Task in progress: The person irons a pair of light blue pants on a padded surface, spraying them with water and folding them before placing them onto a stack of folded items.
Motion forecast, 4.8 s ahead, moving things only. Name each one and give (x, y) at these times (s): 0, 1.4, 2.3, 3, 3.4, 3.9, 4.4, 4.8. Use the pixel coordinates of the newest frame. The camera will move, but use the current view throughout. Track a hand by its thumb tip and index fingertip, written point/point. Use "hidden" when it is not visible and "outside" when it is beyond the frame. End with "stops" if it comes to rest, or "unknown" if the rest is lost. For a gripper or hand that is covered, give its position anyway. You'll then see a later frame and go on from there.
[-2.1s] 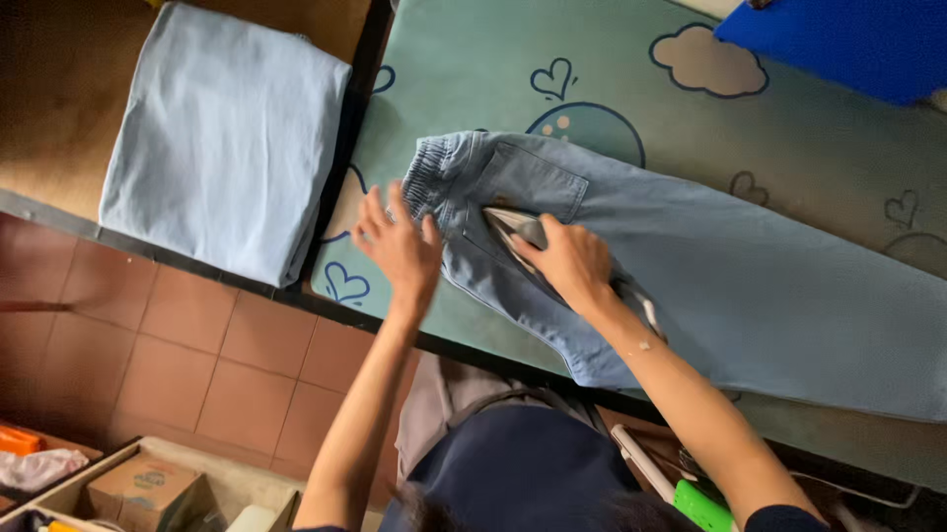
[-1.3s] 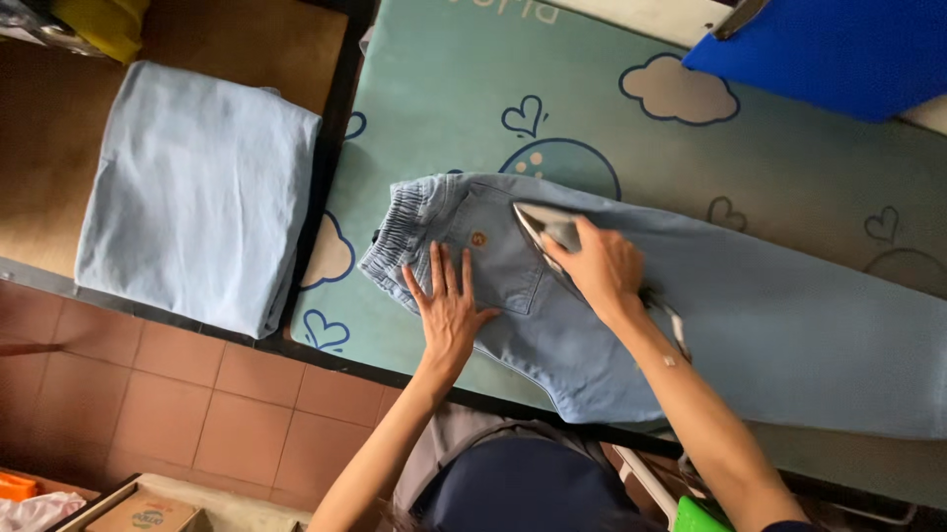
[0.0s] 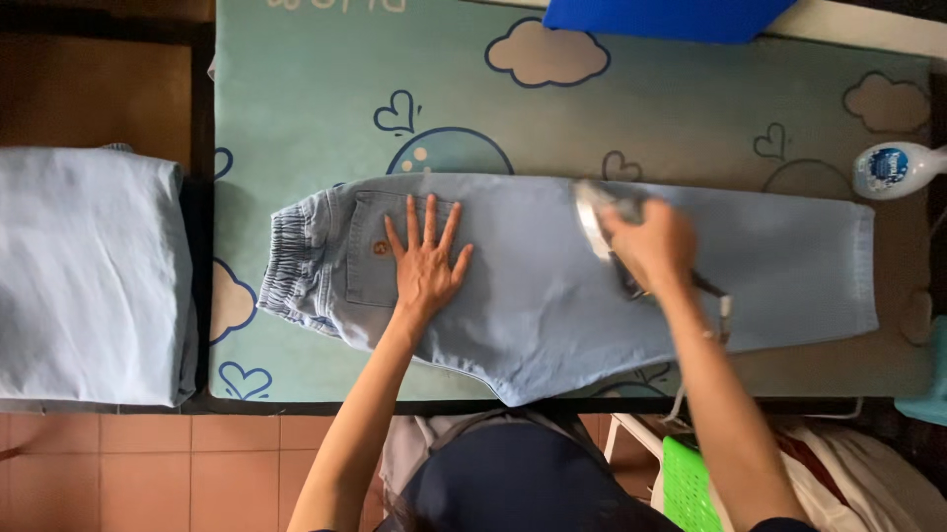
clothes iron: (614, 233) (570, 346) (551, 314) (745, 254) (697, 237) (741, 278) (703, 310) (699, 247)
left hand: (471, 247)/(458, 205) (342, 318)/(325, 293) (427, 358)/(434, 345) (653, 344)/(643, 297) (683, 368)/(693, 334) (574, 340)/(552, 308) (553, 344)/(522, 314) (679, 340)/(673, 289)
right hand: (605, 214)/(632, 224) (545, 383)/(565, 368) (535, 324)/(569, 321) (773, 236)/(786, 248) (730, 220)/(744, 230) (761, 292)/(771, 279) (713, 329)/(735, 317) (726, 230)/(749, 240)

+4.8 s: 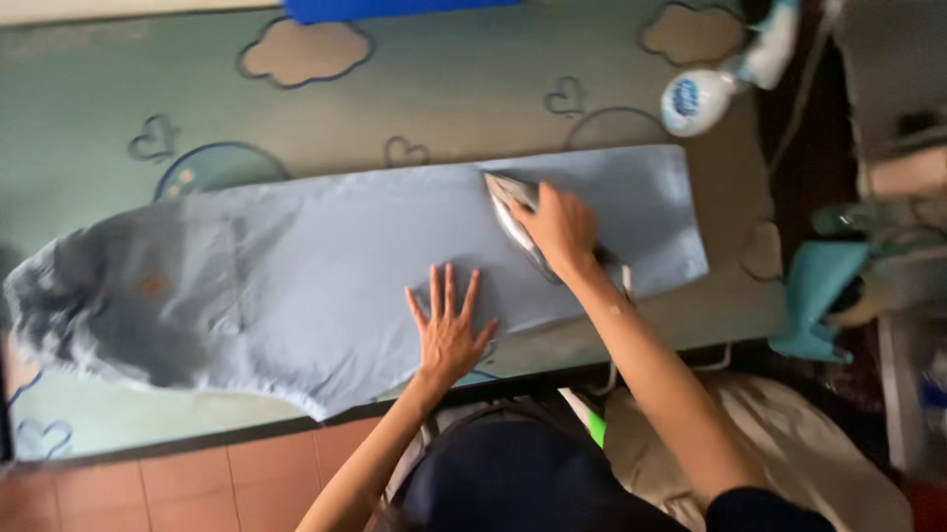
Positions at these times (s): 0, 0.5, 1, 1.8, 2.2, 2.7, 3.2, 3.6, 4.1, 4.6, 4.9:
light blue pants: (363, 273) (363, 273) (363, 273) (363, 273) (398, 267) (384, 259) (346, 256) (362, 295) (351, 287) (380, 255) (385, 242)
clothes iron: (528, 222) (637, 202) (752, 199) (765, 201) stops
left hand: (497, 323)/(478, 272) (518, 314)/(502, 261) (515, 314)/(504, 263) (304, 233)/(274, 200) (189, 232)/(172, 207) (123, 199)/(115, 190) (19, 267)/outside (147, 404)/(136, 383) (335, 352)/(362, 338) (337, 336)/(350, 311) (325, 330)/(334, 314)
right hand: (510, 203)/(543, 208) (659, 183)/(679, 190) (784, 217)/(798, 225) (469, 221)/(464, 204) (415, 191)/(408, 159) (431, 166)/(434, 151) (446, 209)/(443, 199) (450, 326)/(433, 323) (627, 265)/(631, 271) (644, 146)/(659, 149) (678, 112)/(694, 111)

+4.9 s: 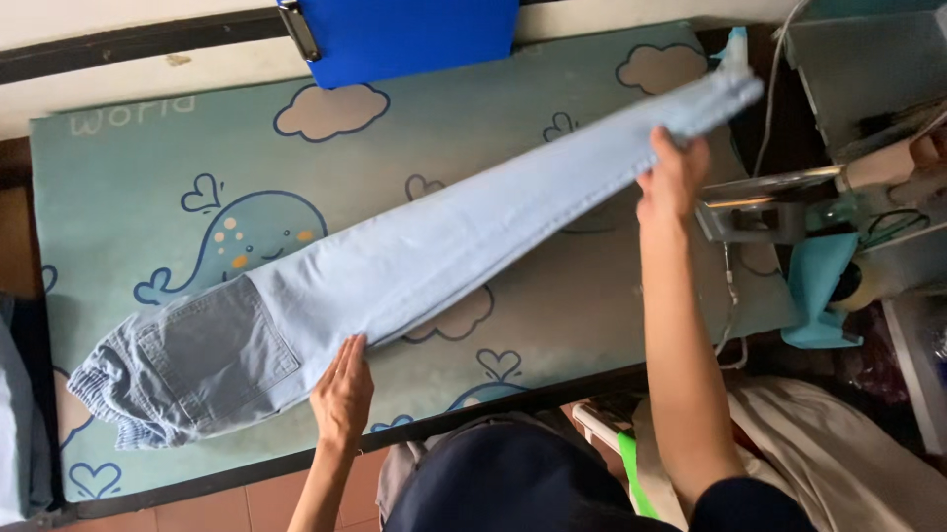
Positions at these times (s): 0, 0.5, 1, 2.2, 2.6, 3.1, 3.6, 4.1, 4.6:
light blue pants: (407, 266) (420, 324) (410, 330) (403, 340) (415, 334) (400, 318) stops
left hand: (355, 354)/(363, 339) (357, 422)/(370, 406) (164, 407)/(91, 452) (175, 423)/(84, 413) (149, 403)/(146, 410) (152, 401)/(138, 400) (297, 327)/(277, 301) (375, 324)/(348, 291) (525, 281)/(516, 242)
right hand: (657, 129)/(671, 128) (647, 326)/(689, 316) (437, 278)/(445, 270) (292, 288)/(303, 266) (333, 292)/(354, 285) (296, 237)/(314, 216) (295, 271)/(303, 243) (564, 263)/(576, 229) (638, 285)/(657, 252)

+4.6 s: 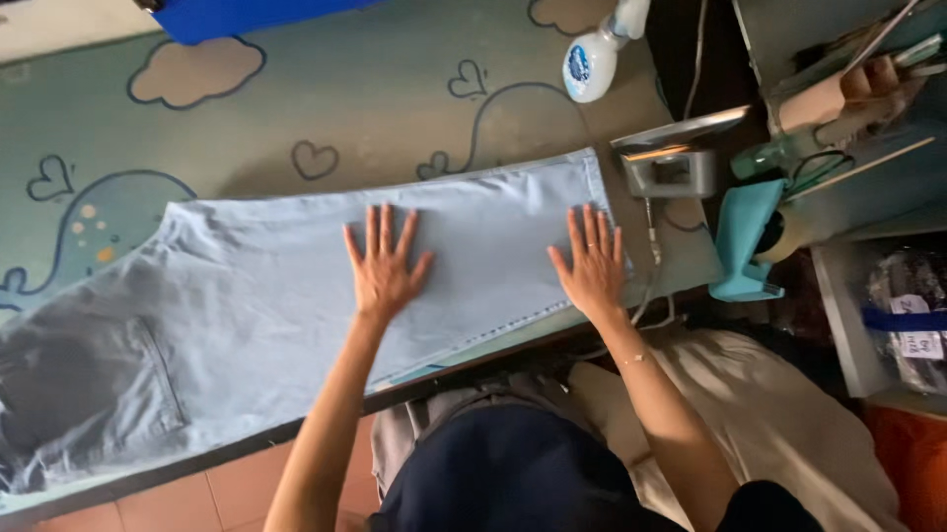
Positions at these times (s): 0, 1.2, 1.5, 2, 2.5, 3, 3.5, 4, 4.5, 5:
light blue pants: (303, 303) (327, 299) (292, 306) stops
white spray bottle: (601, 53) (601, 53) (601, 53) (601, 53) (601, 53) (602, 48) (542, 129) (607, 351) (414, 372) (286, 400)
left hand: (431, 255)/(417, 213) (317, 214)/(290, 198) (306, 216)/(286, 192) (382, 262)/(346, 219) (485, 341)/(494, 296) (491, 343)/(493, 295) (473, 341)/(463, 299) (377, 397)/(367, 362) (294, 427)/(272, 402) (275, 451)/(250, 424)
right hand: (551, 251)/(569, 214) (497, 198)/(514, 163) (388, 246)/(369, 219) (509, 224)/(522, 191) (563, 254)/(559, 228) (574, 58)/(638, 48) (538, 110)/(575, 37) (571, 297)/(577, 316) (314, 367)/(339, 372) (161, 423)/(197, 416)

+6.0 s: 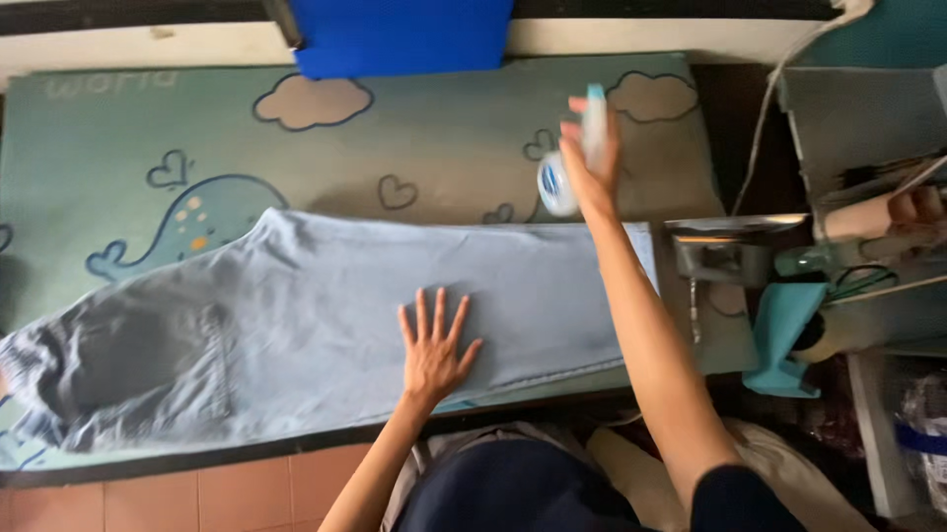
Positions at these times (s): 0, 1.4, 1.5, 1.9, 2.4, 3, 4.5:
clothes iron: (729, 250) (529, 279) (487, 290) (623, 286) (605, 297) (500, 254) (424, 301)
white spray bottle: (574, 163) (571, 141) stops
left hand: (481, 343)/(467, 299) (466, 387)/(462, 340) (466, 390)/(463, 344) (466, 394)/(464, 346) (467, 400)/(467, 350) (457, 405)/(457, 392) (353, 434)/(352, 409)
right hand: (571, 142)/(576, 106) (518, 269)/(550, 285) (476, 280)/(509, 296) (623, 261)/(644, 288) (600, 277)/(616, 306) (482, 260)/(518, 250) (396, 320)/(432, 300)

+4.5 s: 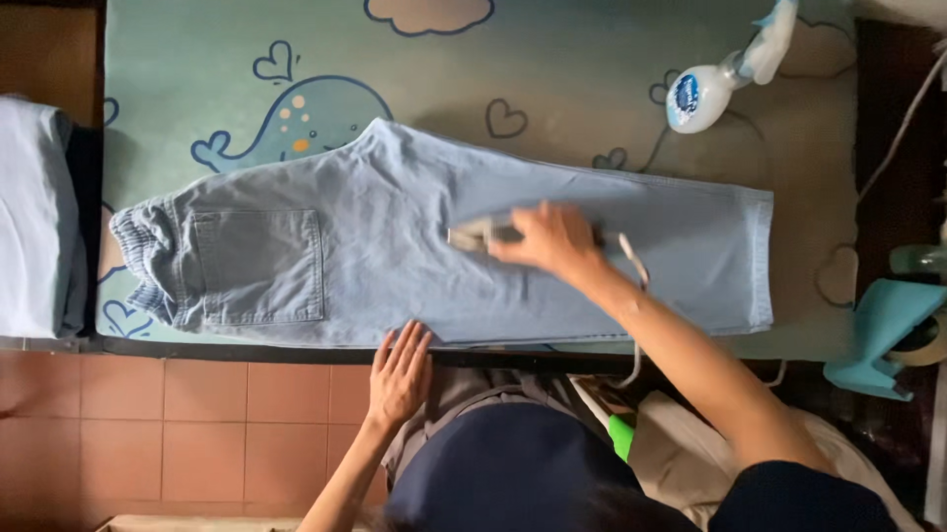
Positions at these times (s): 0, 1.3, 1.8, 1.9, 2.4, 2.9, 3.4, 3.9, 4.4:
clothes iron: (515, 239) (609, 266) (553, 267) (509, 252) (443, 283) (442, 239) (668, 255) (707, 266) (523, 276)
left hand: (430, 357)/(432, 334) (514, 331)/(518, 296) (452, 319)/(437, 286) (417, 318)/(389, 288) (366, 343)/(341, 316) (383, 331)/(370, 313) (488, 328)/(491, 289) (492, 333)/(495, 289) (423, 320)/(393, 283)
right hand: (489, 254)/(526, 239) (586, 284)/(626, 275) (540, 284)/(568, 267) (490, 267)/(524, 249) (419, 310)/(460, 287) (425, 230)/(468, 235) (669, 231)/(696, 257) (708, 247)/(726, 275) (509, 285)/(546, 277)

